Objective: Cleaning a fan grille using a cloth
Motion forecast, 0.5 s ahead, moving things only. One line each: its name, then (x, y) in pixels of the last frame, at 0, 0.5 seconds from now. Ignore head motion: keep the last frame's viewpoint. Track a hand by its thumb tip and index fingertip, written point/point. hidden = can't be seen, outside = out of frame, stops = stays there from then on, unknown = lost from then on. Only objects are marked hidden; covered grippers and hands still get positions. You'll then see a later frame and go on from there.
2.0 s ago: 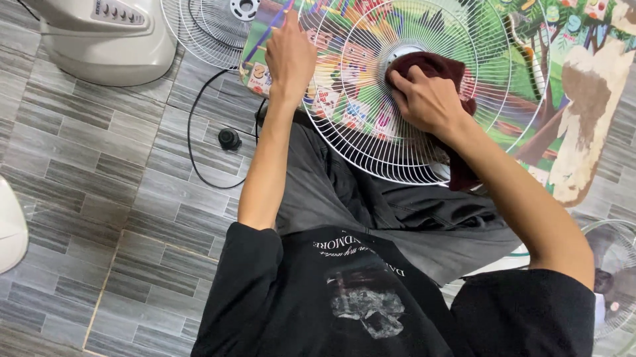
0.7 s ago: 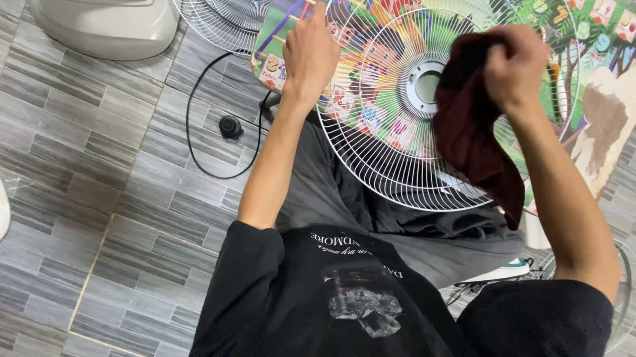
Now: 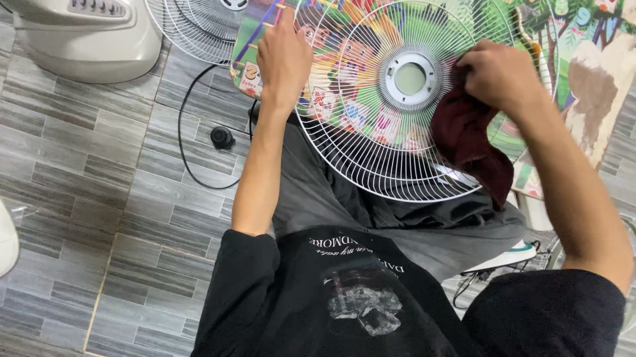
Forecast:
right hand: (473, 70)/(462, 64) (439, 93)/(434, 83)

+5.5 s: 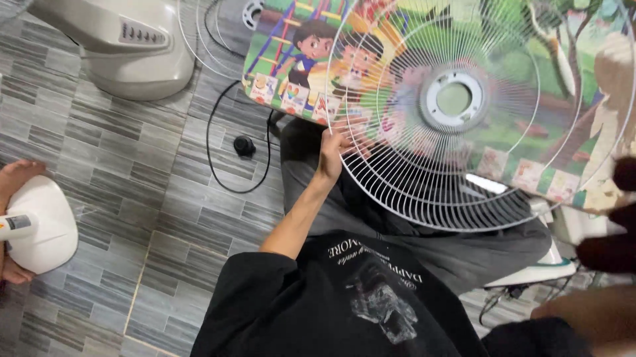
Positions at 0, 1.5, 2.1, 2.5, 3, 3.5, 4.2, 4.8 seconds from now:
white wire fan grille: (453, 99) (435, 83) (436, 81) (438, 81) (442, 84) (440, 82) (433, 80) (432, 82)
dark maroon cloth: (616, 238) (460, 153) (455, 150) (454, 146) (460, 148) (458, 147) (459, 146) (463, 145)
left hand: (353, 140)/(362, 121) (342, 153)/(353, 125) (345, 153)/(353, 126) (343, 150)/(352, 124) stops
right hand: outside/(630, 152) (386, 180)/(399, 172) (375, 182)/(396, 174) (376, 176)/(403, 171) (389, 174)/(416, 170) (384, 182)/(406, 177) (385, 175)/(408, 173) (390, 159)/(409, 153)

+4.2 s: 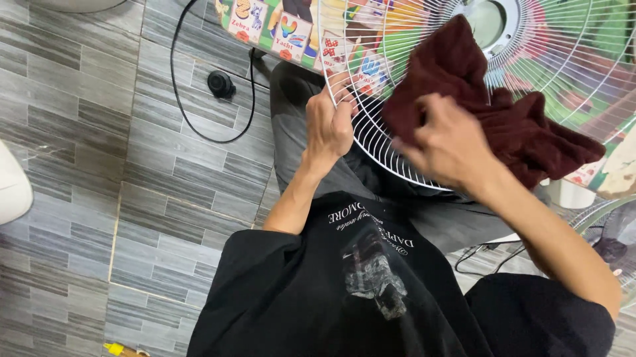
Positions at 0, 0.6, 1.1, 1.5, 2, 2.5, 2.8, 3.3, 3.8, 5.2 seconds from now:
white wire fan grille: (483, 26) (482, 28) (478, 24) (477, 27) (473, 33) (471, 40) (472, 37) (468, 42) (465, 51) (463, 53)
dark maroon cloth: (489, 113) (492, 111) (486, 106) (485, 78) (563, 107) (517, 113) stops
left hand: (351, 108)/(363, 79) (353, 108)/(364, 82) (350, 108)/(361, 82) (346, 104)/(359, 80) (344, 107)/(357, 79) (346, 108)/(358, 82) (348, 110)/(359, 85) (342, 103)/(357, 79) stops
right hand: (396, 140)/(422, 139) (403, 120)/(425, 114) (415, 153)/(443, 151) (442, 113)/(468, 113) (469, 123)/(471, 100) (423, 119)/(417, 116) (416, 133)/(409, 132) (423, 127)/(419, 127) (437, 123)/(432, 125) (429, 128)/(425, 124)

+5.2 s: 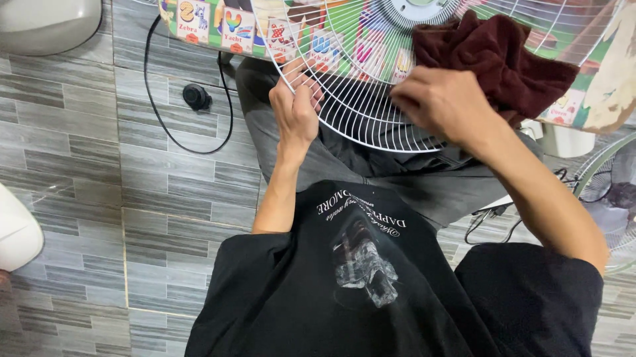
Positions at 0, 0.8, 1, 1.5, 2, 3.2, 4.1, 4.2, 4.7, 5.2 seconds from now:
white wire fan grille: (421, 10) (433, 4) (441, 2) outside outside outside (447, 1) (448, 1) outside outside
dark maroon cloth: (492, 64) (495, 63) (484, 70) (474, 68) (476, 64) (473, 62) (473, 62) (473, 54) (472, 59) (470, 64)
left hand: (303, 89)/(315, 59) (301, 54)/(320, 39) (313, 39)/(307, 9) (337, 91)/(298, 29) (333, 93)/(296, 31) (333, 94)/(295, 32) (331, 90)/(297, 32) (331, 90)/(296, 31) (331, 85)/(296, 26) (329, 80)/(299, 22)
right hand: (402, 97)/(398, 93) (413, 91)/(406, 77) (390, 96)/(384, 86) (380, 100)/(371, 92) (401, 79)/(394, 75) (404, 77)/(398, 72) (402, 92)/(398, 89) (404, 83)/(400, 81) (404, 95)/(396, 90) (393, 100)/(388, 94)

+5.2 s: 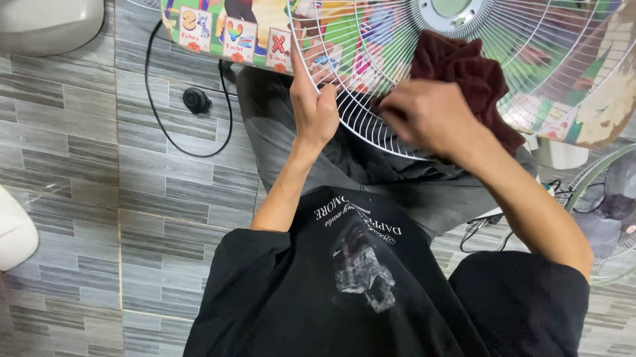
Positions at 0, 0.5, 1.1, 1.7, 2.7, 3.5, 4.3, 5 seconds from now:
white wire fan grille: (450, 12) (450, 14) (456, 14) (459, 17) (470, 17) (479, 16) (478, 13) (474, 17)
dark maroon cloth: (467, 77) (466, 64) (466, 72) (474, 69) (467, 81) (465, 71) (489, 110) (492, 79)
left hand: (328, 90)/(299, 33) (330, 85)/(302, 23) (329, 78)/(301, 16) (329, 81)/(303, 15) (352, 74)/(338, 29) (345, 78)/(327, 13) (343, 72)/(328, 14) (340, 73)/(323, 11)
right hand: (391, 110)/(386, 105) (404, 85)/(405, 78) (400, 105)/(400, 99) (406, 89)/(406, 84) (396, 106)/(395, 98) (414, 97)/(410, 93) (532, 35)/(536, 27) (432, 79)/(438, 72)

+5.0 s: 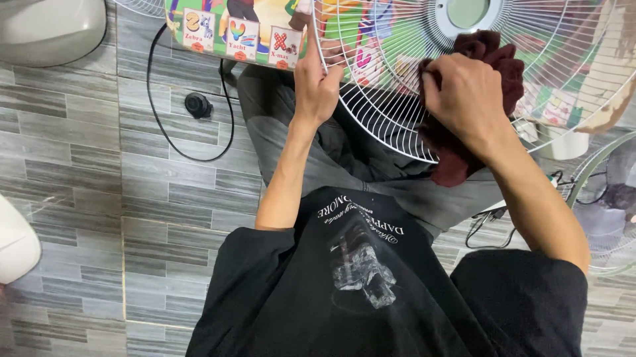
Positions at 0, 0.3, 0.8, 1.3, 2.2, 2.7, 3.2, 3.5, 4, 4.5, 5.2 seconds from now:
dark maroon cloth: (487, 74) (479, 88) (476, 90) (464, 80) (462, 72) (466, 86) (467, 69) (465, 70) (472, 70) (469, 84) (462, 74)
left hand: (337, 72)/(319, 11) (357, 77)/(324, 15) (340, 77)/(317, 11) (338, 77)/(320, 11) (337, 74)/(315, 12) (338, 74)/(321, 12) (338, 75)/(313, 17) (338, 73)/(314, 13) (340, 71)/(319, 16) (337, 74)/(317, 17) (345, 84)/(323, 22)
right hand: (427, 76)/(433, 69) (396, 112)/(393, 102) (403, 97)/(408, 65) (400, 103)/(402, 99) (408, 99)/(412, 99) (400, 118)/(404, 116) (425, 83)/(433, 88) (417, 91)/(426, 99) (426, 91)/(440, 91) (419, 115)/(423, 115) (407, 90)/(418, 100)

